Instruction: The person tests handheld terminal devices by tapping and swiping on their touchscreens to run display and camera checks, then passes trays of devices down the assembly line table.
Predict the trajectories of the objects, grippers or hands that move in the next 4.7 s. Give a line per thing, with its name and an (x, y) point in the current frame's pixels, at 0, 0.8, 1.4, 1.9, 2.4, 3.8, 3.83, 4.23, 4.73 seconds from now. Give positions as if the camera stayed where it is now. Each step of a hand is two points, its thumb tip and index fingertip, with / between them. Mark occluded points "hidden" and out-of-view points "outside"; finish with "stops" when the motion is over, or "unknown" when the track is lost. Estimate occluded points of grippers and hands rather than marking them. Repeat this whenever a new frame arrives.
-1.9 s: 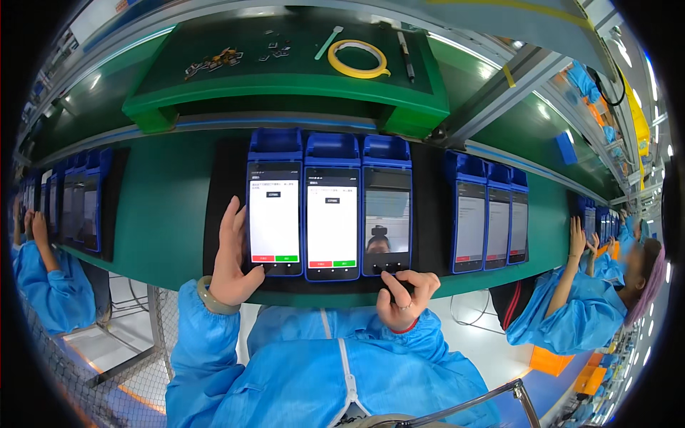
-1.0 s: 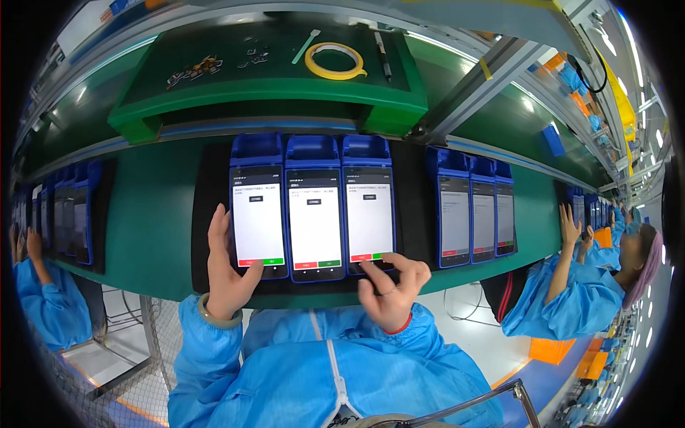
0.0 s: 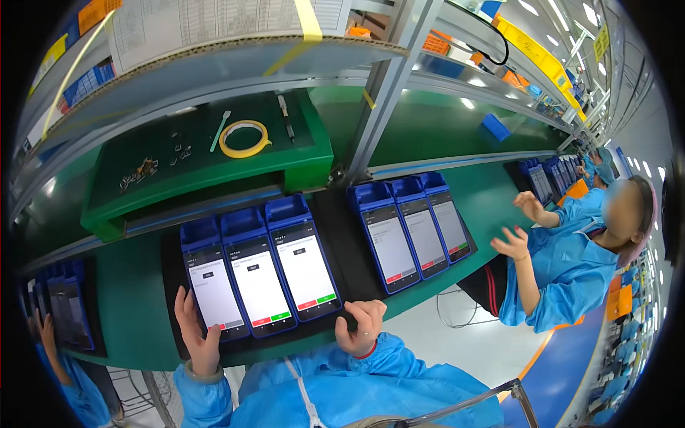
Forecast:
left hand: (215, 329)/(181, 287) (219, 324)/(187, 280) (217, 326)/(187, 278) (212, 337)/(185, 280) (216, 330)/(184, 282) (164, 321)/(148, 264) (165, 324)/(151, 262) (177, 333)/(171, 274) unknown
right hand: (340, 315)/(346, 303) (345, 308)/(344, 297) (321, 304)/(315, 296) (293, 328)/(281, 318) (334, 313)/(326, 301) (385, 298)/(386, 281) (388, 296)/(390, 278) (337, 336)/(356, 312) (225, 354)/(238, 337)

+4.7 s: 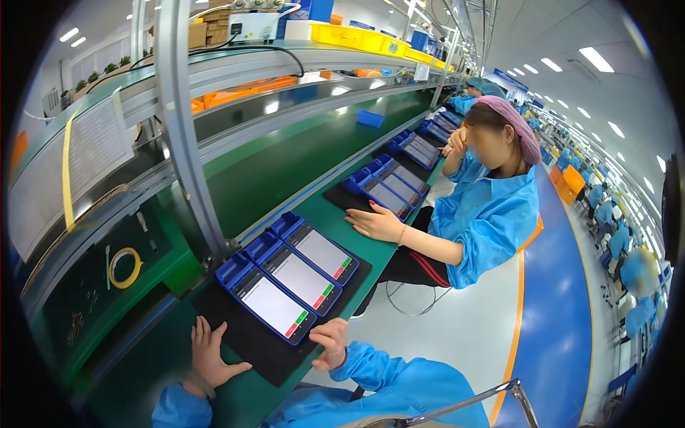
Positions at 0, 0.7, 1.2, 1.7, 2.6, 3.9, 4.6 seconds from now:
black tray with three blue terminals: (294, 280) (295, 275) (297, 275) (293, 271) hidden (318, 241) (336, 232)
right hand: (311, 359)/(311, 336) (310, 365)/(310, 345) (320, 373)/(313, 367) (313, 372)/(308, 364) (314, 374)/(305, 366) (294, 370)/(294, 367) (288, 383)/(285, 380)

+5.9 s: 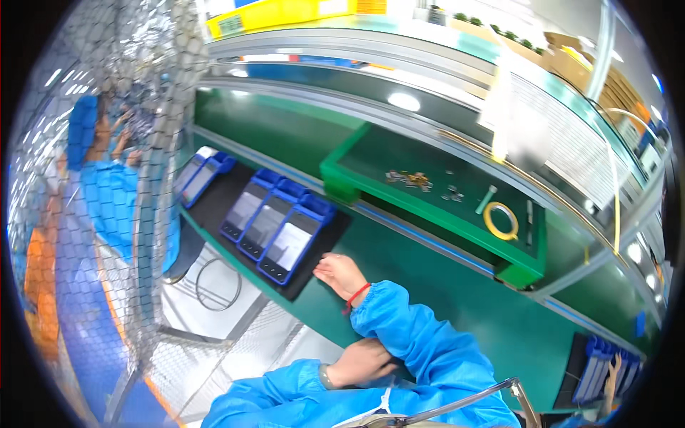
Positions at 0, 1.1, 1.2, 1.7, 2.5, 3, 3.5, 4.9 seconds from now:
black tray with three blue terminals: (275, 227) (433, 316) (433, 316) (445, 319) stops
left hand: (393, 370)/(397, 350) (348, 304)/(354, 288) (364, 288)/(366, 268) (401, 289)/(401, 263) (376, 339)/(394, 284) (375, 339)/(392, 284) (370, 339)/(392, 283) (390, 337)/(394, 284)
right hand: (324, 260)/(321, 259) (482, 350)/(488, 345) (485, 353)/(493, 347) (482, 360)/(495, 340) (416, 375)/(418, 360) (457, 387)/(463, 376) (446, 385)/(448, 377) (453, 375)/(458, 363)

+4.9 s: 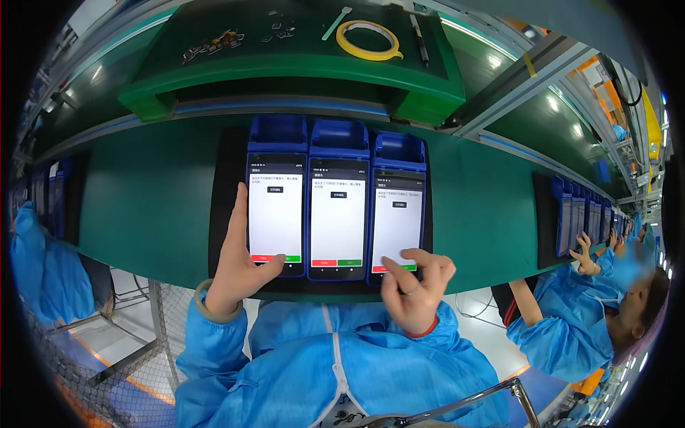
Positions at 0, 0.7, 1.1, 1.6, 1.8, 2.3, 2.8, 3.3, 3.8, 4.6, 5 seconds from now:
left hand: (276, 256)/(246, 185) (261, 264)/(244, 185) (254, 266)/(241, 184) (253, 267)/(244, 185) (253, 271)/(245, 185) (260, 259)/(242, 185) (275, 248)/(254, 178) (276, 244)/(264, 174) (271, 238)/(258, 168) (271, 243)/(256, 174) (259, 251)/(246, 179)
right hand: (389, 276)/(387, 261) (419, 263)/(423, 247) (409, 280)/(409, 269) (391, 287)/(384, 274) (343, 289)/(337, 270) (420, 272)/(426, 250) (438, 253)/(450, 231) (435, 248)/(449, 229) (426, 246)/(442, 232) (422, 253)/(438, 238) (426, 258)/(438, 242)

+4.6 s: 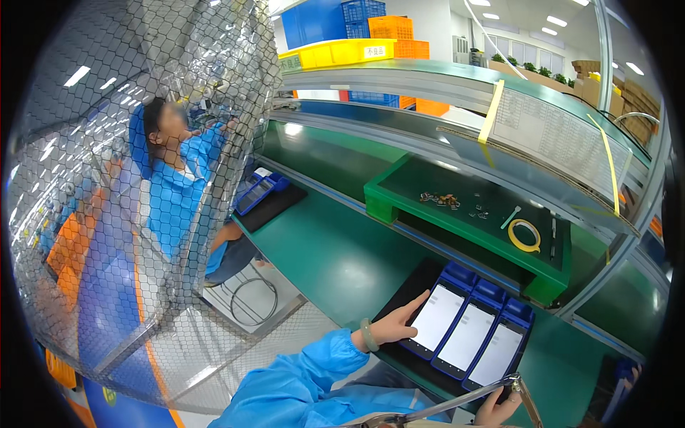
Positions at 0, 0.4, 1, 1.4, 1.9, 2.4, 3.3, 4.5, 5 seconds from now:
black tray with three blue terminals: (469, 330) (469, 330) (469, 330) (469, 330) (469, 330) (469, 330) (572, 373) (602, 383) (598, 385)
left hand: (413, 334)/(428, 290) (405, 333)/(423, 289) (400, 334)/(421, 287) (399, 335)/(423, 288) (401, 339)/(428, 290) (368, 301)/(400, 266) (483, 387)/(519, 349) (539, 402)/(565, 368) (472, 363)/(495, 340)
right hand: (497, 387)/(512, 381) (499, 389)/(513, 378) (473, 397)/(485, 385) (452, 400)/(465, 383) (457, 389)/(470, 376) (518, 409)/(529, 401) (501, 418)/(513, 416) (498, 413)/(511, 413) (500, 412)/(514, 412)

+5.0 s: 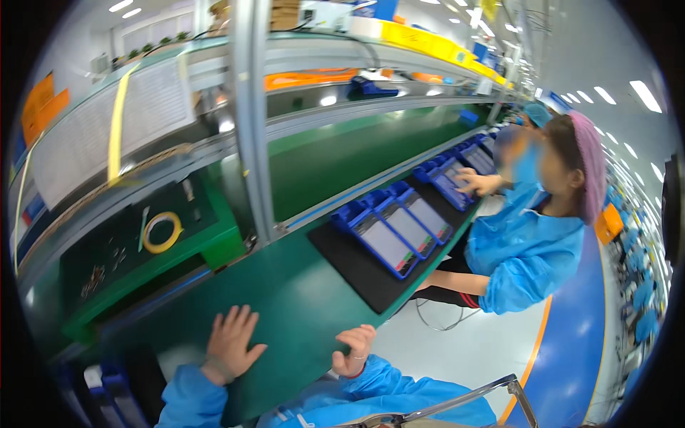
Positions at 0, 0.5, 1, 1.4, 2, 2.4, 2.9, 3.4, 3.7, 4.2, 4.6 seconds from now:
black tray mat: (120, 394) (132, 400) (187, 372) (209, 359) stops
blue terminal with white top: (102, 394) (102, 394) (152, 383) (179, 367) (196, 376) (192, 363) stops
blue handheld terminal: (124, 395) (124, 395) (188, 358) (214, 350) (214, 350) (214, 350) (214, 350) (214, 350) (214, 350) (224, 343) (230, 340)
left hand: (262, 348)/(251, 316) (179, 399)/(176, 396) (270, 356)/(262, 356) (268, 370)/(255, 330) outside/(173, 387) (234, 419)/(169, 372) (210, 417)/(166, 374) (210, 417)/(168, 374) (185, 403)/(151, 374) (202, 414)/(159, 392) (227, 400)/(174, 375)
right hand: (331, 349)/(340, 337) (345, 341)/(349, 328) (349, 337)/(351, 326) (344, 337)/(347, 324) (297, 351)/(293, 316) (284, 383)/(277, 342) (264, 410)/(247, 393) (271, 394)/(257, 363) (272, 393)/(260, 359) (284, 376)/(273, 359) (284, 384)/(272, 372)

